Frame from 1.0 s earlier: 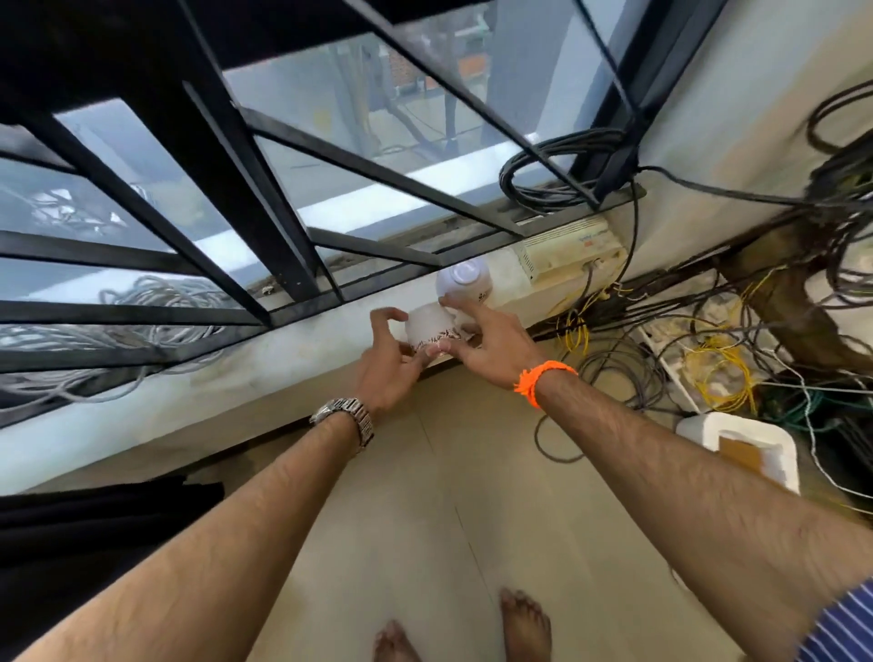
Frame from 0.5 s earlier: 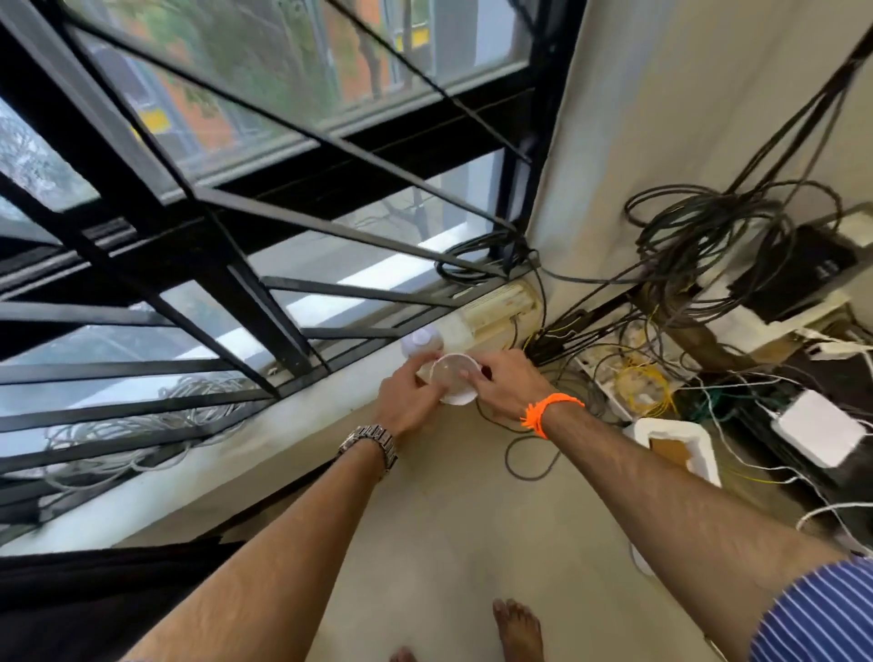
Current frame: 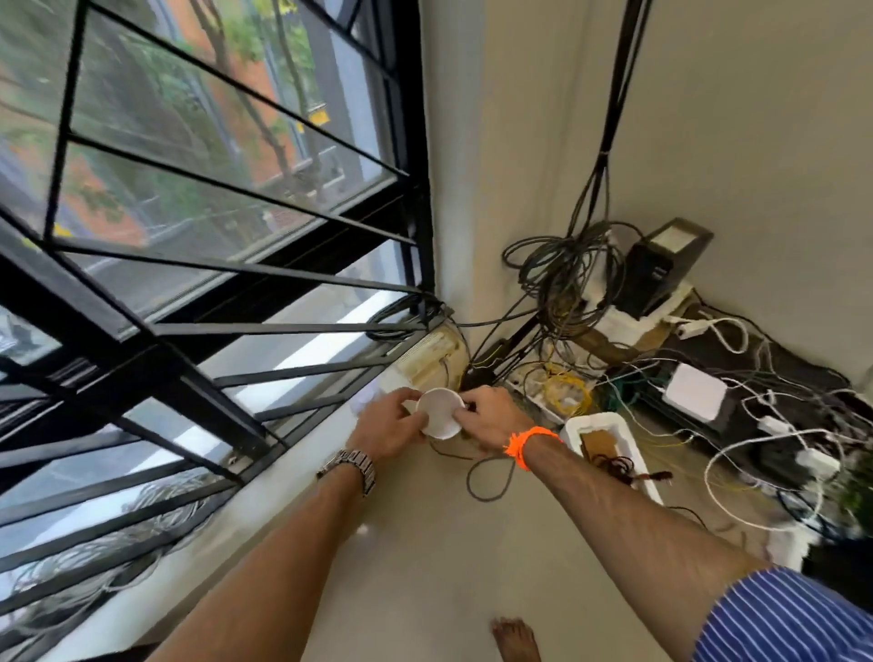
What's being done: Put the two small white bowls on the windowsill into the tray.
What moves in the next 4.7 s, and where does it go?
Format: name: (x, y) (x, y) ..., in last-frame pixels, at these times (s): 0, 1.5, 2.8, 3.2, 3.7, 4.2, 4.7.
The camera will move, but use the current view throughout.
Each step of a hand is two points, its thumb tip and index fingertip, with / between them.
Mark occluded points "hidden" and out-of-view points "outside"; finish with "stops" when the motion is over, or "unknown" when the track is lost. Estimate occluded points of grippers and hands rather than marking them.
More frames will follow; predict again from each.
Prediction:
small white patterned cup: (441, 412) outside outside outside outside outside hidden
left hand: (425, 413)/(422, 398) outside outside outside outside outside (513, 427)/(517, 379)

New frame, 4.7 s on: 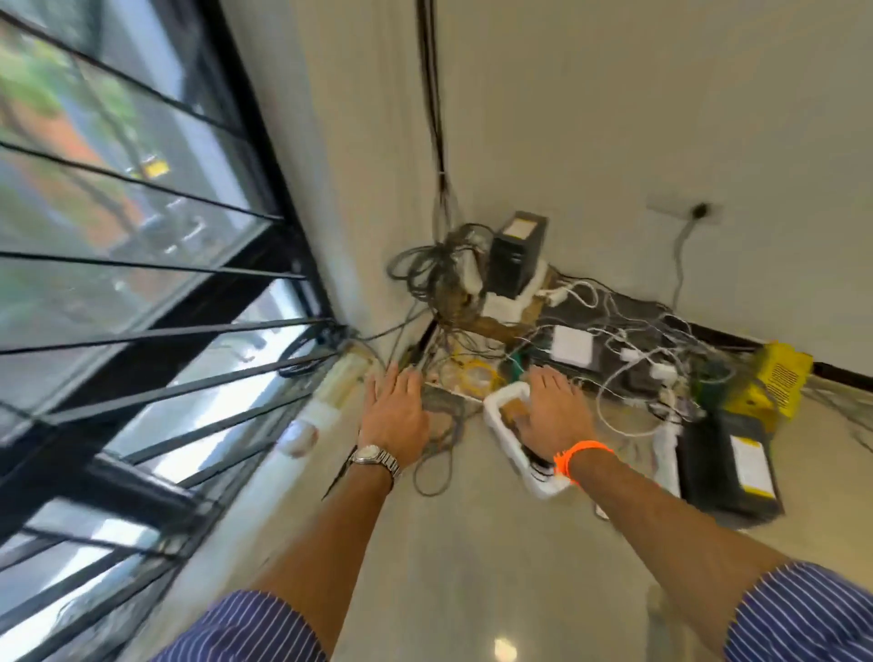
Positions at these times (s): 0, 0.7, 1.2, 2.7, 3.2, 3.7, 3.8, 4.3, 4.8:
white bowl: (297, 438) (297, 438) (297, 438) (310, 437) (309, 446) (330, 400) (361, 389) (661, 408) outside
left hand: (425, 405)/(419, 367) (249, 464)/(221, 437) (300, 463)/(286, 448) (314, 450)/(288, 436) (289, 438)/(289, 442) (306, 413)/(294, 406) (337, 400)/(324, 396) (635, 396)/(625, 405) outside
right hand: (518, 412)/(528, 376) (302, 436)/(290, 403) (311, 438)/(307, 411) (322, 452)/(307, 422) (302, 430)/(314, 430) (354, 387)/(353, 380) (390, 379)/(392, 374) (693, 410)/(696, 412) outside

